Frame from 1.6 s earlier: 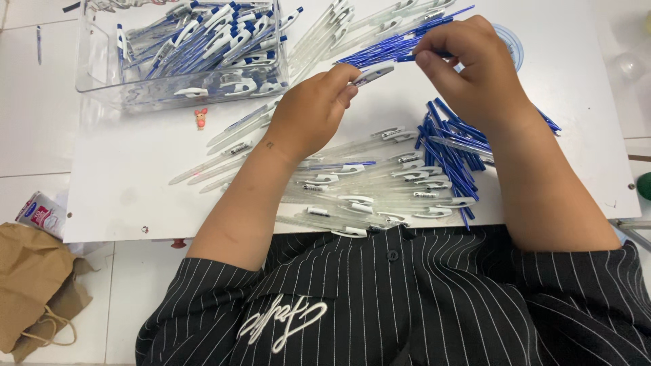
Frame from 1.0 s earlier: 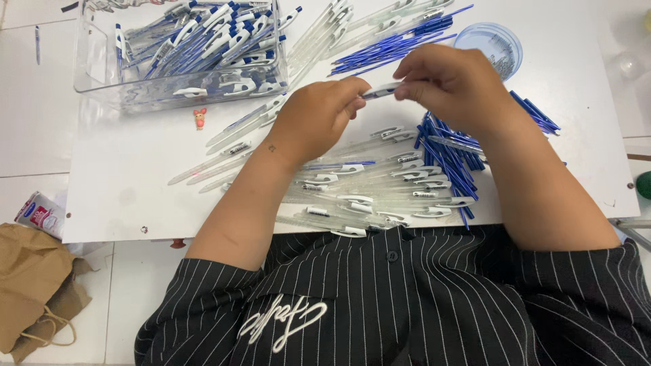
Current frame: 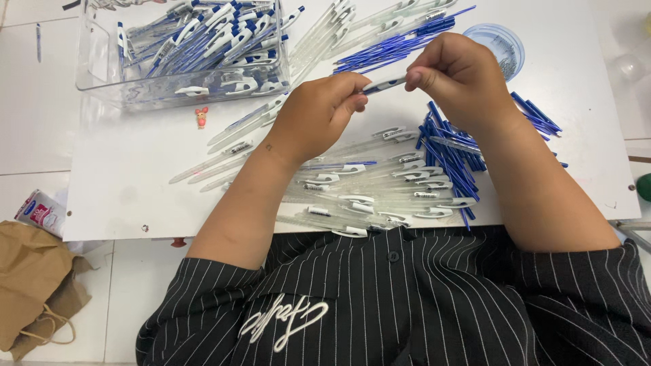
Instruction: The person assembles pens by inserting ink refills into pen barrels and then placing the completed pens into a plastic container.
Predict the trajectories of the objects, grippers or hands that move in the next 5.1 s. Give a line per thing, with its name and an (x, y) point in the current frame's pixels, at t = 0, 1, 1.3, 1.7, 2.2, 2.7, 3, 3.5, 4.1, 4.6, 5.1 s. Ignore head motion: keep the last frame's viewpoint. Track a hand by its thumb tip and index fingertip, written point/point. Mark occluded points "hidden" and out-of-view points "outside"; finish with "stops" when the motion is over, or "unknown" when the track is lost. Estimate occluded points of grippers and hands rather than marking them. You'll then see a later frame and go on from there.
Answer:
clear pen barrel with white clip: (361, 139) (368, 139) (362, 125) (366, 106) (367, 105) (367, 104) (366, 100) (366, 92) (363, 81) (352, 76) (349, 81)
thin blue ink refill: hidden hidden hidden hidden hidden hidden hidden hidden hidden (391, 83) (450, 42)
left hand: (360, 99)/(367, 97) (367, 143)/(352, 142) (354, 126)/(346, 135) (356, 113)/(352, 115) (357, 111)/(354, 112) (357, 110)/(355, 113) (354, 108)/(350, 110) (354, 102)/(354, 98) (354, 92)/(353, 87) (344, 84)/(344, 81) (335, 89)/(338, 87)
right hand: (410, 71)/(416, 75) (502, 24)/(502, 28) (486, 53)/(485, 52) (476, 49)/(480, 59) (485, 56)/(477, 53) (487, 63)/(489, 63) (502, 49)/(490, 53) (422, 74)/(417, 71) (428, 40)/(415, 52) (397, 85)/(392, 76) (476, 32)/(466, 39)

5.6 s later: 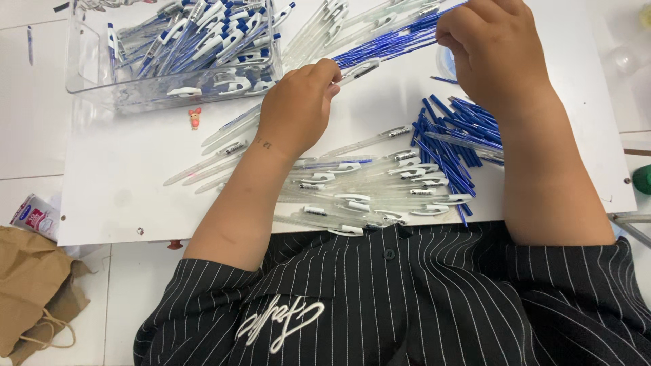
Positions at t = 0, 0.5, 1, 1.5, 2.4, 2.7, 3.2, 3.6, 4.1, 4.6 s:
clear pen barrel with white clip: (342, 78) (343, 83) (350, 86) (353, 87) (356, 83) (359, 86) (363, 86) (361, 83) (362, 84) (365, 88)
dark blue pen plunger: hidden hidden hidden (423, 78) (414, 62) (406, 68) (400, 71) stops
thin blue ink refill: (433, 43) (417, 57) (349, 88) (352, 89) (353, 85) (356, 88) (360, 87) (358, 85) (359, 86) (361, 90)
left hand: (330, 88)/(331, 87) (330, 91)/(333, 90) (339, 95)/(340, 92) (343, 95)/(343, 94) (345, 92)/(347, 89) (348, 95)/(350, 91) (355, 92)/(358, 87) (351, 91)/(353, 89) (353, 93)/(352, 91) (356, 96)/(355, 94)
right hand: (460, 29)/(448, 39) (434, 41)/(428, 53) (433, 65)/(440, 66) (427, 77)/(428, 82) (419, 58)/(416, 58) (413, 60)/(411, 60) (406, 61)/(401, 41) (412, 59)/(414, 60) (412, 56)/(413, 64) (409, 44)/(416, 83)

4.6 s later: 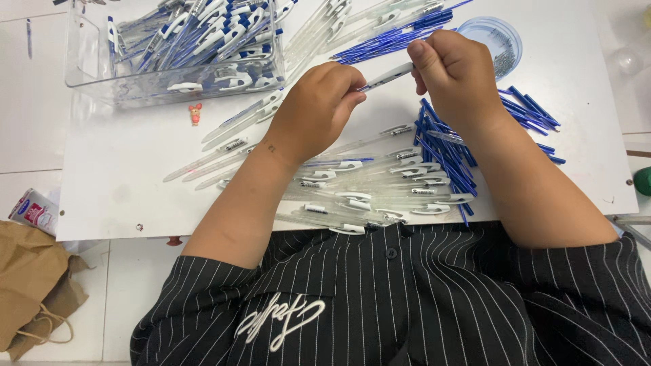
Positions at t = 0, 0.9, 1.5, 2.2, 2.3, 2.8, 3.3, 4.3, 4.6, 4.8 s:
clear pen barrel with white clip: (368, 139) (368, 139) (365, 127) (365, 86) (366, 86) (368, 92) (361, 82) (360, 91) (362, 90) (362, 76)
thin blue ink refill: hidden hidden (473, 84) (473, 84) (471, 84) (462, 82) (453, 80) (390, 84) (366, 88) (360, 78)
small metal spring: hidden hidden hidden (433, 46) (421, 59) (408, 75) hidden hidden hidden hidden
left hand: (360, 94)/(359, 92) (217, 15)/outside (356, 124)/(352, 134) (350, 92)/(353, 94) (349, 92)/(356, 92) (354, 99)/(357, 99) (344, 90)/(346, 89) (350, 98)/(355, 93) (352, 97)/(355, 93) (346, 88)/(349, 86)
right hand: (414, 42)/(420, 82) (446, 23)/(449, 28) (476, 39)/(476, 30) (448, 48)/(441, 43) (434, 59)/(431, 54) (408, 81)/(405, 65) (445, 71)/(445, 75) (402, 79)/(402, 58) (383, 100)/(373, 69) (424, 55)/(426, 55)

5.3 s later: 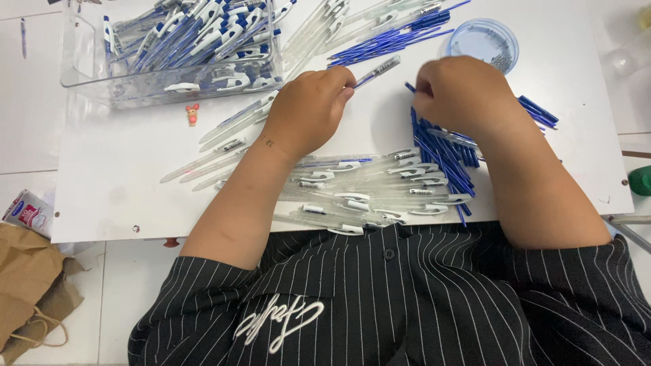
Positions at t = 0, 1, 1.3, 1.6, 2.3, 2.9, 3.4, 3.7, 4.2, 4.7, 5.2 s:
clear pen barrel with white clip: (359, 82) (360, 81) (359, 79) (358, 81) (360, 77) (362, 80) (190, 8) hidden hidden hidden hidden
clear pen barrel with white clip: (329, 158) (329, 158) (329, 158) (329, 158) (329, 158) (329, 158) (329, 158) (329, 158) (329, 158) (342, 125) (342, 100)
dark blue pen plunger: (415, 90) (417, 63) (410, 67) (402, 74) (404, 66) (403, 68) hidden hidden hidden hidden hidden
left hand: (345, 92)/(346, 91) (346, 92)/(351, 87) (344, 88)/(348, 81) (342, 90)/(349, 85) (347, 87)/(352, 80) (351, 89)/(355, 83) (190, 17)/(190, 3) (203, 8)/outside (346, 154)/(345, 146) (347, 130)/(340, 134) (337, 101)/(339, 101)
right hand: (429, 94)/(430, 104) (417, 66)/(414, 63) (414, 70)/(411, 58) (409, 74)/(400, 61) (421, 57)/(422, 63) (411, 57)/(423, 64) (436, 28)/(441, 40) (460, 13)/(460, 20) (494, 20)/(495, 23) (463, 51)/(464, 54) (469, 54)/(472, 48)

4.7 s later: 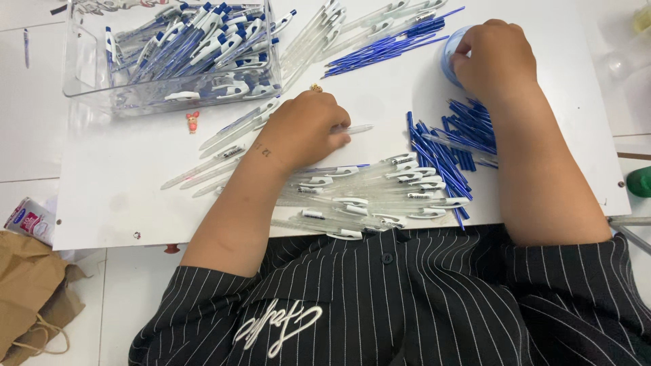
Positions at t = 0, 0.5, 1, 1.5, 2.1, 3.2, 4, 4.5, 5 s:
clear pen barrel with white clip: (341, 131) (340, 106) (339, 90) (331, 77) (351, 85) (347, 84) (354, 90) (355, 95) (357, 99)
thin blue ink refill: hidden hidden hidden hidden hidden (476, 112) (470, 57) (462, 39) (416, 70)
left hand: (346, 136)/(339, 140) (335, 108)/(337, 108) (339, 97)/(338, 90) (340, 89)/(350, 80) (348, 94)/(341, 104) (338, 97)/(322, 106) (349, 101)/(344, 107) (350, 105)/(344, 113) (353, 108)/(345, 115)
right hand: (459, 57)/(460, 60) (464, 60)/(468, 54) (468, 64)/(459, 67) (478, 54)/(469, 59) (426, 56)/(423, 46) (467, 106)/(468, 106) (455, 35)/(444, 20) (427, 52)/(409, 64) (394, 83)/(400, 118)

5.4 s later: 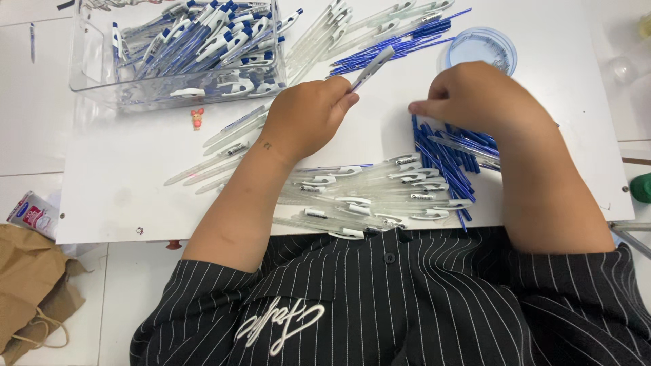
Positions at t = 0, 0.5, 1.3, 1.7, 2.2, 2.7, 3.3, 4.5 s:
clear pen barrel with white clip: (356, 83) (357, 87) (358, 92) (361, 97) (366, 89) (367, 88) (366, 89) hidden
dark blue pen plunger: (415, 128) (406, 104) (420, 61) (405, 79) (418, 67) (417, 67) (409, 73) hidden
thin blue ink refill: (356, 84) (356, 89) (356, 94) (359, 99) (363, 91) (364, 89) (363, 90) hidden
left hand: (352, 97)/(340, 104) (353, 96)/(348, 101) (352, 102)/(346, 110) (349, 108)/(342, 114) (355, 95)/(356, 106) (355, 95)/(355, 102) (357, 97)/(349, 108) (360, 181)/(356, 150)
right hand: (412, 108)/(437, 121) (401, 94)/(416, 102) (429, 63)/(422, 56) (415, 75)/(408, 74) (435, 60)/(429, 59) (436, 67)/(422, 66) (423, 71)/(416, 73) (485, 31)/(488, 42)

